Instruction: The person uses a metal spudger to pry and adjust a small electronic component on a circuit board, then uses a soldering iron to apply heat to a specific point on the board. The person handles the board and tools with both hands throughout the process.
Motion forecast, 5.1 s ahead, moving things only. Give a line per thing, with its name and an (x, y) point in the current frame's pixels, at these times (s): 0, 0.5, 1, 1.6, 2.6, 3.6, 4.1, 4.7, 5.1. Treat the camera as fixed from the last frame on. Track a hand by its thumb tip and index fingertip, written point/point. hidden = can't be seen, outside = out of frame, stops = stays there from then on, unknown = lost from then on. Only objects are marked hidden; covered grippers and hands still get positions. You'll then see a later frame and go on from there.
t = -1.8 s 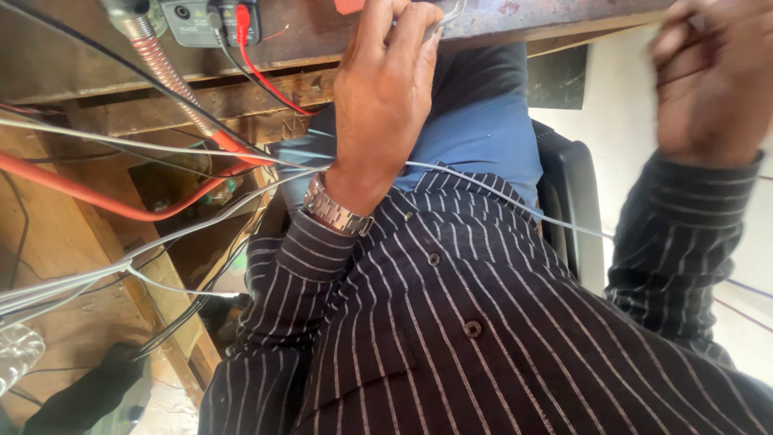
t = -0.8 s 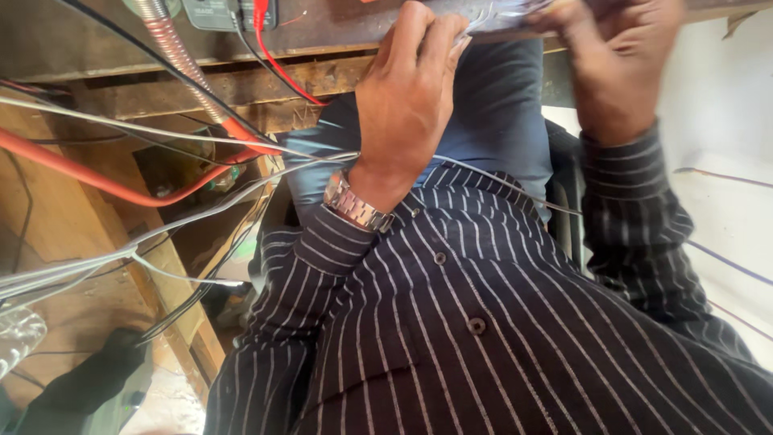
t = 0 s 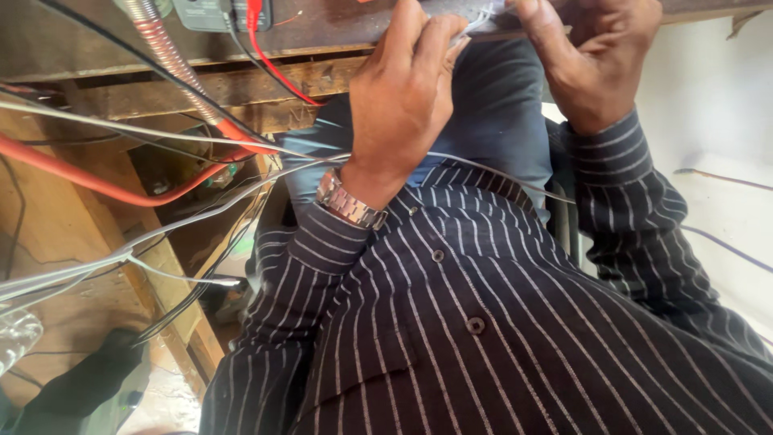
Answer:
thin curved metal tweezers: (464, 33) (461, 33) (460, 34) (458, 31) (457, 32) (465, 38) (451, 49) (451, 46) (451, 41)
left hand: (464, 46)/(457, 24) (463, 42)/(453, 25) (460, 44)/(453, 26) (463, 39)/(454, 20) (464, 38)/(455, 20) (462, 50)/(448, 36) (461, 55)/(445, 55) stops
right hand: (531, 7)/outside (533, 16)/outside (535, 16)/outside (556, 9)/outside (545, 13)/outside (554, 10)/outside (511, 16)/(518, 8) (516, 17)/(523, 11) (527, 15)/(537, 8)

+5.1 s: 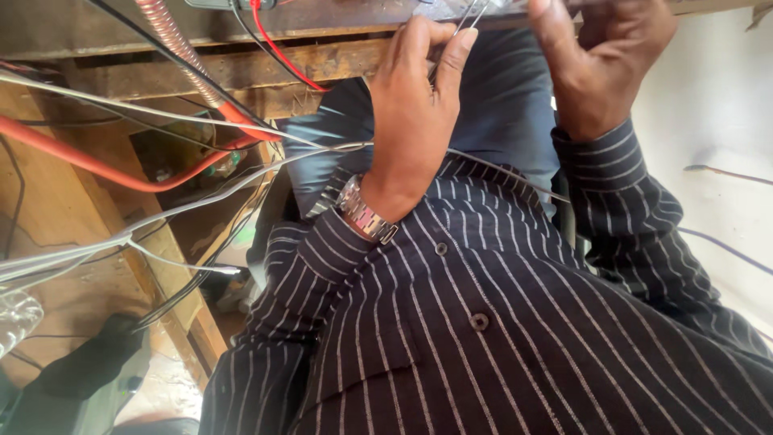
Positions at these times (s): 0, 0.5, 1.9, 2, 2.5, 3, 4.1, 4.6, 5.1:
curved tweezers with perforated handle: hidden (575, 17) outside outside (567, 22) (549, 30) (556, 21) (566, 23) (586, 13)
tiny silver metal component: hidden hidden (485, 0) outside (478, 7) (473, 7) (476, 1) outside outside
right hand: (539, 2)/outside (526, 20)/(534, 10) outside outside (520, 21)/(540, 10) (506, 20)/(521, 15) (518, 4)/(532, 0) (514, 3)/(528, 3) (518, 2)/outside

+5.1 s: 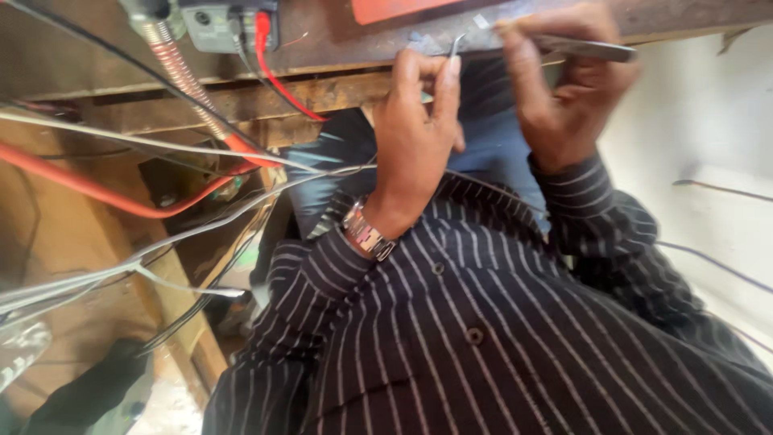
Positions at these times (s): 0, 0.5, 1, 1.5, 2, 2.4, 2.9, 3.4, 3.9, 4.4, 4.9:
curved tweezers with perforated handle: (565, 45) (584, 38) (552, 31) (561, 30) (555, 32) (562, 27) (564, 30) (556, 31) (554, 25) (582, 51) (601, 43)
thin curved metal tweezers: (452, 56) (447, 65) (445, 68) (447, 66) (444, 67) (445, 66) (445, 66) (445, 65) (445, 65) (448, 73) (448, 73)
tiny silver metal component: (481, 22) (475, 32) (470, 41) (475, 41) (466, 39) (467, 36) (468, 36) (470, 38) (470, 28) hidden hidden
left hand: (456, 65)/(445, 73) (460, 68)/(442, 62) (456, 68)/(444, 59) (456, 67)/(442, 58) (456, 68)/(438, 57) (455, 68)/(437, 58) (456, 67)/(437, 56) (458, 67)/(438, 57) (456, 64)/(437, 57) (465, 73)/(450, 49) (465, 72)/(452, 51)
right hand: (502, 36)/(512, 29) (535, 26)/(551, 19) (505, 40)/(517, 28) (519, 42)/(531, 32) (514, 43)/(540, 26) (515, 43)/(527, 29) (514, 42)/(531, 30) (512, 41)/(528, 28) (508, 34)/(528, 18) (539, 44)/(563, 27) (552, 36)/(575, 20)

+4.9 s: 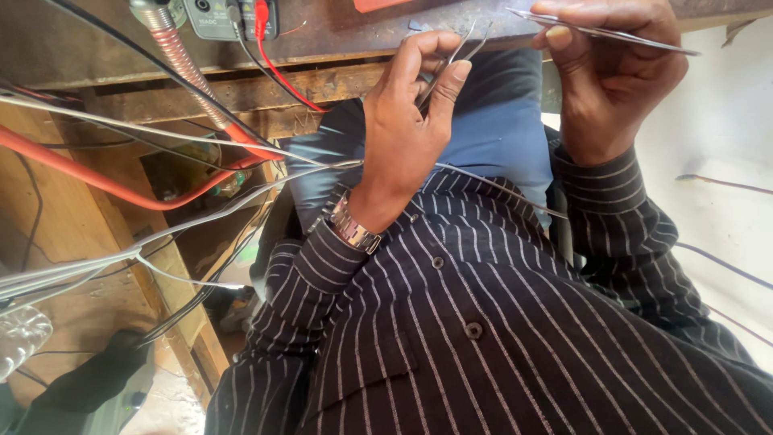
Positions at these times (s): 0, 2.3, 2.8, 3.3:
right hand: (552, 26)/(576, 10) outside outside outside

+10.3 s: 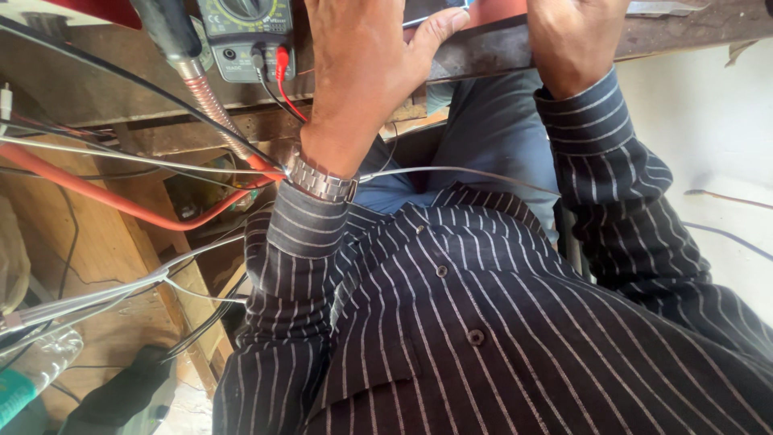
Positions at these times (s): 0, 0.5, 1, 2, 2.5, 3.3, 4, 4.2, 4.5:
blue phone circuit board with screen: hidden hidden outside outside (420, 2) outside stops

